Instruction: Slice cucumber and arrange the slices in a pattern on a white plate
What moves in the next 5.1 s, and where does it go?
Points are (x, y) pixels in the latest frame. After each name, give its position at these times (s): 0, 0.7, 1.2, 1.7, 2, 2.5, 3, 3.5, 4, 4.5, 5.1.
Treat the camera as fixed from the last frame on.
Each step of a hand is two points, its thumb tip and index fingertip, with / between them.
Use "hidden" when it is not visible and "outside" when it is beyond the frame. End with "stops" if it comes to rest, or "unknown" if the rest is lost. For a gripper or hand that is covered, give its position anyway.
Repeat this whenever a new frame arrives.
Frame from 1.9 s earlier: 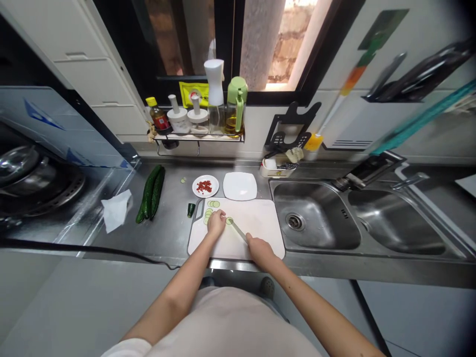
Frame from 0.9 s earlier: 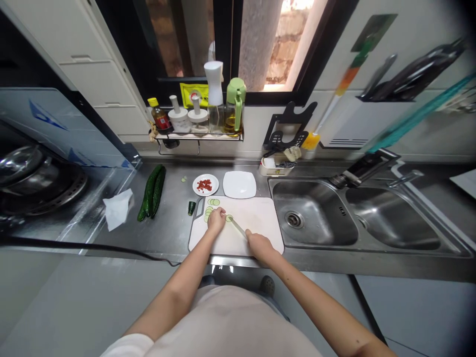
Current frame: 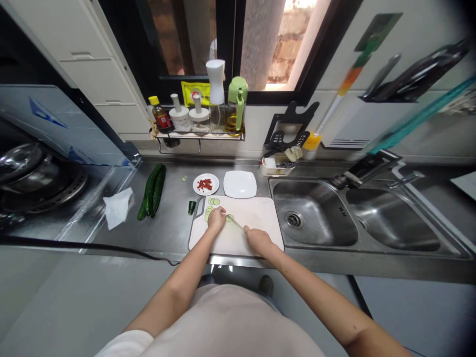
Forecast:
kitchen knife with black handle: (242, 228) (246, 233) (251, 240) (255, 234) (254, 234) (254, 234) (255, 234) (255, 236) (253, 235) (247, 237) (245, 236)
cucumber slice: (229, 217) (229, 217) (229, 218) (223, 221) (211, 220) (208, 216) hidden hidden hidden hidden hidden
cucumber slice: (216, 201) (216, 201) (216, 201) (216, 201) (216, 201) (216, 201) (217, 201) (223, 209) (228, 219) stops
left hand: (224, 215)/(225, 212) (225, 216)/(225, 213) (227, 216)/(227, 216) (223, 221)/(220, 222) (209, 220)/(207, 221) (206, 216)/(206, 213) (215, 204)/(214, 199) (220, 207)/(222, 205) (228, 215)/(229, 213) (227, 221)/(227, 216) (226, 221)/(227, 216)
right hand: (252, 235)/(247, 232) (258, 242)/(251, 237) (257, 245)/(255, 243) (257, 237)/(256, 236) (257, 238)/(256, 237) (257, 237)/(257, 236) (258, 238)/(257, 238) (258, 239)/(257, 238) (258, 239)/(257, 238) (252, 243)/(251, 241) (253, 244)/(250, 241)

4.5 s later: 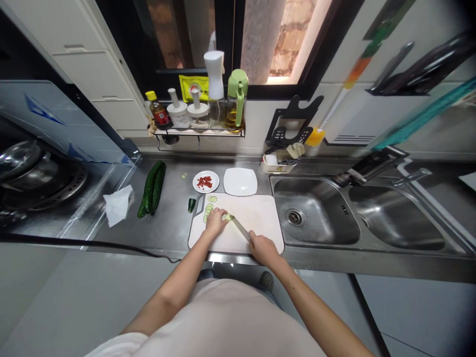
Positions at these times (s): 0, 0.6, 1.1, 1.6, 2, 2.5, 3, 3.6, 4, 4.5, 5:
kitchen knife with black handle: (247, 235) (245, 234) (246, 232) (244, 230) stops
right hand: (252, 241)/(251, 239) (253, 242)/(250, 239) (254, 242)/(251, 238) (255, 238)/(249, 234) (251, 236)/(246, 232) (252, 237)/(246, 233) (251, 234)/(245, 231) (251, 228)/(247, 228) (252, 229)/(247, 228) stops

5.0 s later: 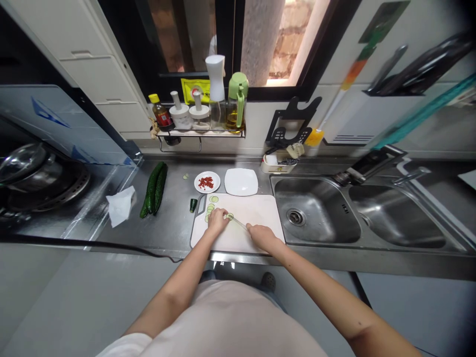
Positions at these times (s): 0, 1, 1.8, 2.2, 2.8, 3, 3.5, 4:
kitchen knife with black handle: (245, 227) (258, 233) stops
cucumber slice: (229, 216) (229, 216) (219, 223) (210, 222) hidden hidden hidden hidden
cucumber slice: (214, 198) (214, 198) (214, 198) (214, 198) (214, 198) (214, 198) (215, 198) (222, 204)
left hand: (229, 218)/(227, 214) (229, 217)/(229, 214) (217, 222)/(217, 221) (207, 220)/(208, 219) (212, 210)/(211, 206) (214, 203)/(213, 198) (215, 200)/(214, 197) (219, 204)/(221, 201)
right hand: (255, 231)/(249, 229) (262, 237)/(262, 237) (258, 234)/(258, 234) stops

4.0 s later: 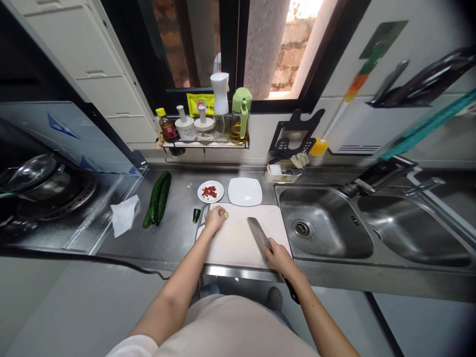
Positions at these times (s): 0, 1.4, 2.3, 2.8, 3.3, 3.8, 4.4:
kitchen knife with black handle: (263, 243) (251, 248) (248, 248) (247, 245) stops
cucumber slice: (225, 215) (233, 228) stops
left hand: (222, 214)/(224, 211) (231, 230)/(231, 226) stops
right hand: (265, 247)/(265, 247) (258, 257)/(256, 254) (257, 261)/(252, 254) (255, 256)/(250, 251) (253, 253)/(249, 248) stops

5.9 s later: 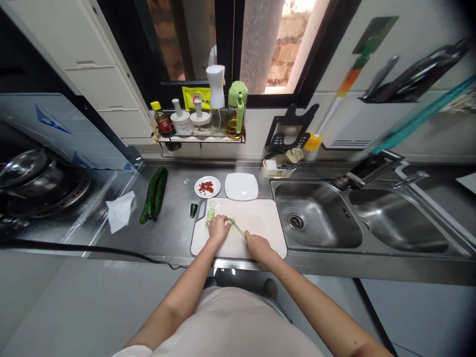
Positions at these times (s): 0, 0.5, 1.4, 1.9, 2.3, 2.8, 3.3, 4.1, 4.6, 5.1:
kitchen knife with black handle: (242, 233) (242, 231) (257, 237) stops
cucumber slice: (231, 221) (231, 221) (231, 220) (232, 221) (232, 221) (231, 221) (232, 221) (215, 229) (209, 230) (209, 230)
left hand: (229, 223)/(228, 220) (229, 223)/(228, 220) (230, 222)/(228, 218) (229, 221)/(229, 218) (229, 222)/(229, 219) (230, 222)/(230, 218) (229, 223)/(230, 220) (214, 228)/(216, 223) (205, 229)/(209, 222) (205, 229)/(207, 224)
right hand: (251, 242)/(246, 238) (252, 237)/(248, 235) (261, 242)/(260, 239) (258, 241)/(257, 237) (257, 242)/(256, 239) stops

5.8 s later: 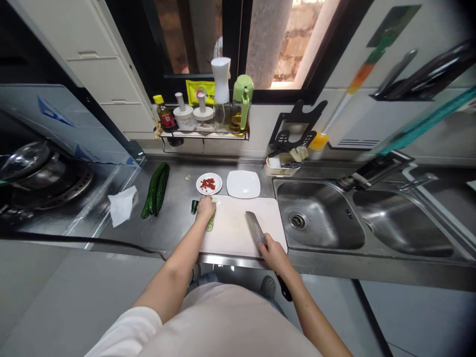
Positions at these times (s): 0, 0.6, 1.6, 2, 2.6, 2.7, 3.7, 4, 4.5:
kitchen knife with black handle: (260, 238) (257, 238) (245, 242) (244, 241) (241, 238) stops
cucumber slice: (213, 200) (226, 213) (231, 222) stops
left hand: (214, 202)/(212, 199) (223, 212)/(226, 209) (226, 218)/(230, 217) stops
right hand: (261, 243)/(261, 241) (259, 242)/(259, 240) (251, 250)/(248, 247) (251, 250)/(248, 245) (250, 252)/(245, 244) (249, 251)/(245, 244) (249, 250)/(245, 243) (249, 249)/(245, 243) (251, 246)/(247, 241)

